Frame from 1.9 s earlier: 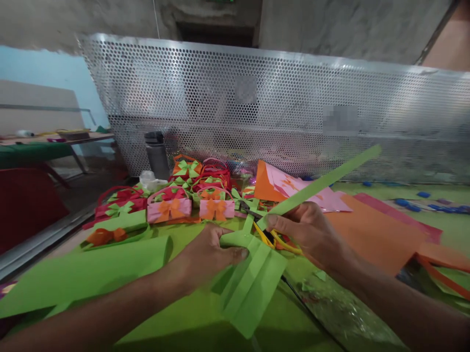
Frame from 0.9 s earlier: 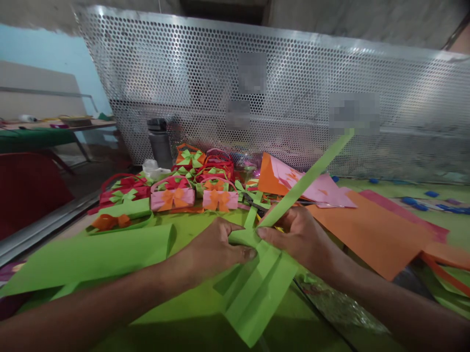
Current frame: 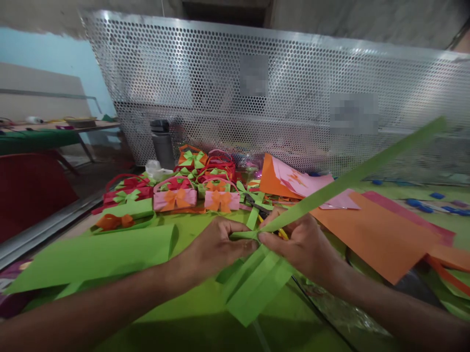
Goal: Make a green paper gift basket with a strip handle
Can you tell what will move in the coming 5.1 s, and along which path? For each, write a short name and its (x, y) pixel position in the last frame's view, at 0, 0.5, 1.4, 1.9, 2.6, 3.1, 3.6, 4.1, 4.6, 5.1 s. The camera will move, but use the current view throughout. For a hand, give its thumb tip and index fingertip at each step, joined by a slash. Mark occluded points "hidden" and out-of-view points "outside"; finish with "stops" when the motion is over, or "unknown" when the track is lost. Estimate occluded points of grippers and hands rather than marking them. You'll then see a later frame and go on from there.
folded green paper piece: (256, 279) (255, 275) (254, 274) (254, 268) (257, 264) (254, 267) (253, 254) (254, 256) (251, 262) (253, 256)
long green paper strip: (345, 180) (330, 179) (344, 181) (335, 174) (269, 191) (251, 199) hidden hidden hidden hidden
left hand: (259, 246)/(255, 254) (261, 245)/(258, 256) (254, 242)/(259, 251) (248, 238)/(255, 247) (256, 242)/(258, 245) (249, 239)/(252, 238) (250, 233)/(256, 238) (254, 235)/(257, 248) (252, 238)/(251, 254) (252, 238)/(253, 245)
right hand: (263, 235)/(262, 237) (264, 236)/(266, 221) (266, 240)/(265, 219) (262, 234)/(264, 216) (257, 238)/(258, 214) (253, 238)/(265, 218) unknown

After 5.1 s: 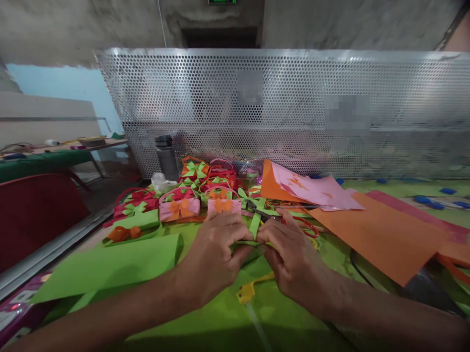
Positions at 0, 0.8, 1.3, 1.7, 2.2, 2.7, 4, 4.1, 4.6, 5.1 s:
folded green paper piece: (253, 260) (254, 262) (253, 262) (257, 211) (262, 196) (252, 209) (248, 236) (253, 234) (250, 228) (253, 233)
long green paper strip: hidden hidden hidden (227, 216) (217, 173) (202, 190) (242, 185) (250, 187) (246, 183) (246, 193)
left hand: (251, 242)/(252, 250) (249, 241)/(249, 255) (248, 239)/(248, 250) (202, 171)/(228, 184) (215, 189)/(235, 185) (235, 206)/(227, 201) (247, 216)/(246, 228) (250, 218)/(249, 230) (243, 216)/(247, 214) (242, 224)/(246, 232)
right hand: (271, 245)/(263, 256) (266, 242)/(264, 254) (265, 235)/(266, 246) (282, 199)/(285, 208) (287, 190)/(281, 195) (276, 204)/(275, 210) (269, 210)/(261, 208) (265, 210)/(259, 208) (256, 205)/(255, 212) (256, 219)/(256, 223)

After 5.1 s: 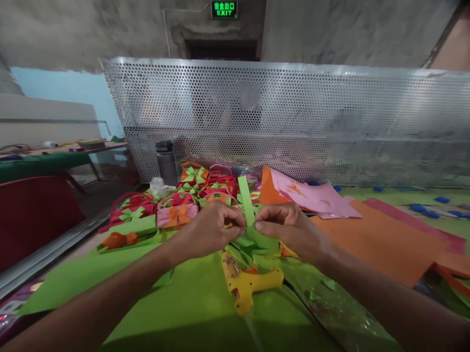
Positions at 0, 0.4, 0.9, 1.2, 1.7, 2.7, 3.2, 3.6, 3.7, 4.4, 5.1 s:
folded green paper piece: (253, 242) (255, 251) (255, 240) (251, 229) (241, 211) (238, 202) stops
long green paper strip: (246, 200) (252, 200) (240, 202) (233, 194) (217, 186) (212, 184) stops
yellow hot glue gun: (246, 284) (246, 284) (246, 284) (246, 284) (239, 281) (267, 239) stops
left hand: (242, 231)/(246, 240) (247, 232)/(247, 241) (250, 226)/(250, 234) (242, 214)/(245, 220) (229, 199)/(230, 205) stops
right hand: (256, 226)/(256, 231) (261, 222)/(260, 229) (263, 222)/(265, 232) (262, 214)/(266, 225) (263, 296)/(243, 275) (282, 253)/(267, 236) (280, 251)/(269, 236) (279, 247)/(274, 241) stops

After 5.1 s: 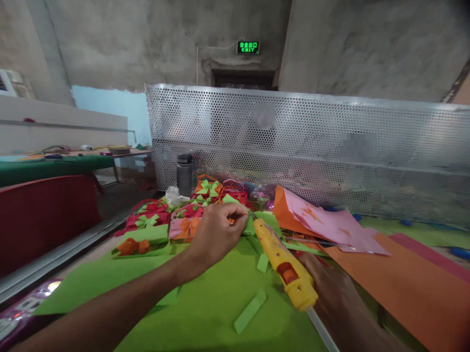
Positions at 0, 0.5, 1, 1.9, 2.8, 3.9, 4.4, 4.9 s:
folded green paper piece: (257, 222) (258, 222) (258, 222) (258, 221) (258, 221) (231, 199) (257, 234) (263, 258)
long green paper strip: (231, 199) (231, 200) (231, 199) (232, 199) (231, 199) (203, 171) (225, 189) (256, 222)
yellow hot glue gun: (284, 265) (285, 263) (284, 264) (287, 261) (285, 263) (292, 245) (246, 304) (261, 310)
left hand: (244, 216)/(249, 223) (245, 217)/(250, 222) (245, 217)/(251, 223) (244, 216)/(250, 221) (244, 215)/(248, 221) (220, 189)/(225, 188) (242, 211)/(244, 213) (252, 231)/(251, 241)
right hand: (301, 283)/(292, 273) (302, 284)/(292, 270) (300, 281)/(294, 275) (298, 280)/(291, 268) (299, 281)/(294, 275) (308, 263)/(304, 232) (273, 320)/(257, 302) (285, 265)/(287, 272)

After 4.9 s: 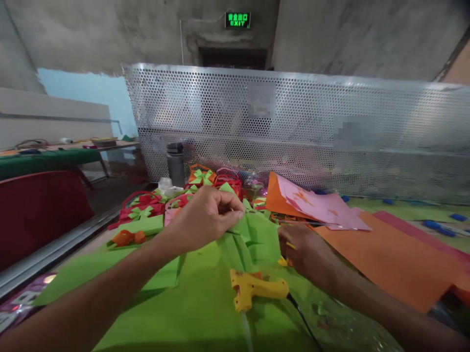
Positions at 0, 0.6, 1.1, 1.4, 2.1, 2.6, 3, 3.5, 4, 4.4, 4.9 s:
folded green paper piece: (253, 240) (260, 256) (259, 265) (262, 252) (262, 232) (241, 208) (256, 218) (258, 234) (252, 251) (253, 253) (254, 256)
long green paper strip: (247, 206) (242, 204) (251, 210) (258, 216) (260, 217) (248, 188) (252, 200) (260, 210) (255, 215) stops
left hand: (243, 215)/(242, 224) (248, 234)/(253, 245) (251, 235)/(254, 243) (254, 229)/(255, 236) (252, 222)/(256, 232) (250, 227)/(255, 225) (249, 228)/(255, 232) (244, 228)/(249, 238) (250, 228)/(250, 235) (251, 228)/(251, 232) (251, 226)/(251, 231)
right hand: (276, 245)/(278, 251) (251, 215)/(243, 213) (258, 216)/(254, 220) (268, 216)/(263, 222) (269, 216)/(267, 218) (268, 212)/(267, 221) (258, 221)/(265, 225) (261, 219)/(266, 223) (261, 220)/(262, 224) (262, 219)/(263, 223) (263, 222)/(265, 227)

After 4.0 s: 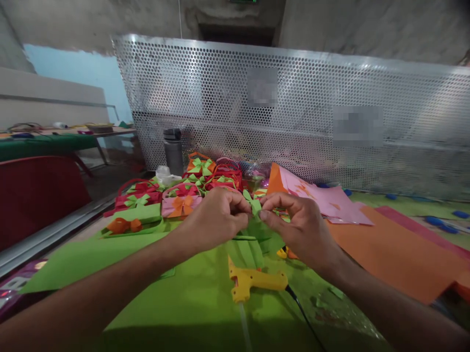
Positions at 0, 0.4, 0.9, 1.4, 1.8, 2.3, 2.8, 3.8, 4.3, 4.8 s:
left hand: (249, 220)/(250, 228) (251, 220)/(251, 225) (251, 219)/(251, 223) (253, 217)/(251, 222) (257, 217)/(251, 223) (264, 226)/(258, 227) (261, 221)/(254, 226) (260, 223)/(254, 228) (259, 220)/(252, 229) (265, 220)/(253, 226)
right hand: (262, 213)/(264, 217) (263, 212)/(264, 215) (264, 215)/(267, 220) (265, 215)/(267, 221) (264, 215)/(267, 222) (264, 216)/(269, 225) (270, 201)/(267, 198) (264, 217)/(266, 222) stops

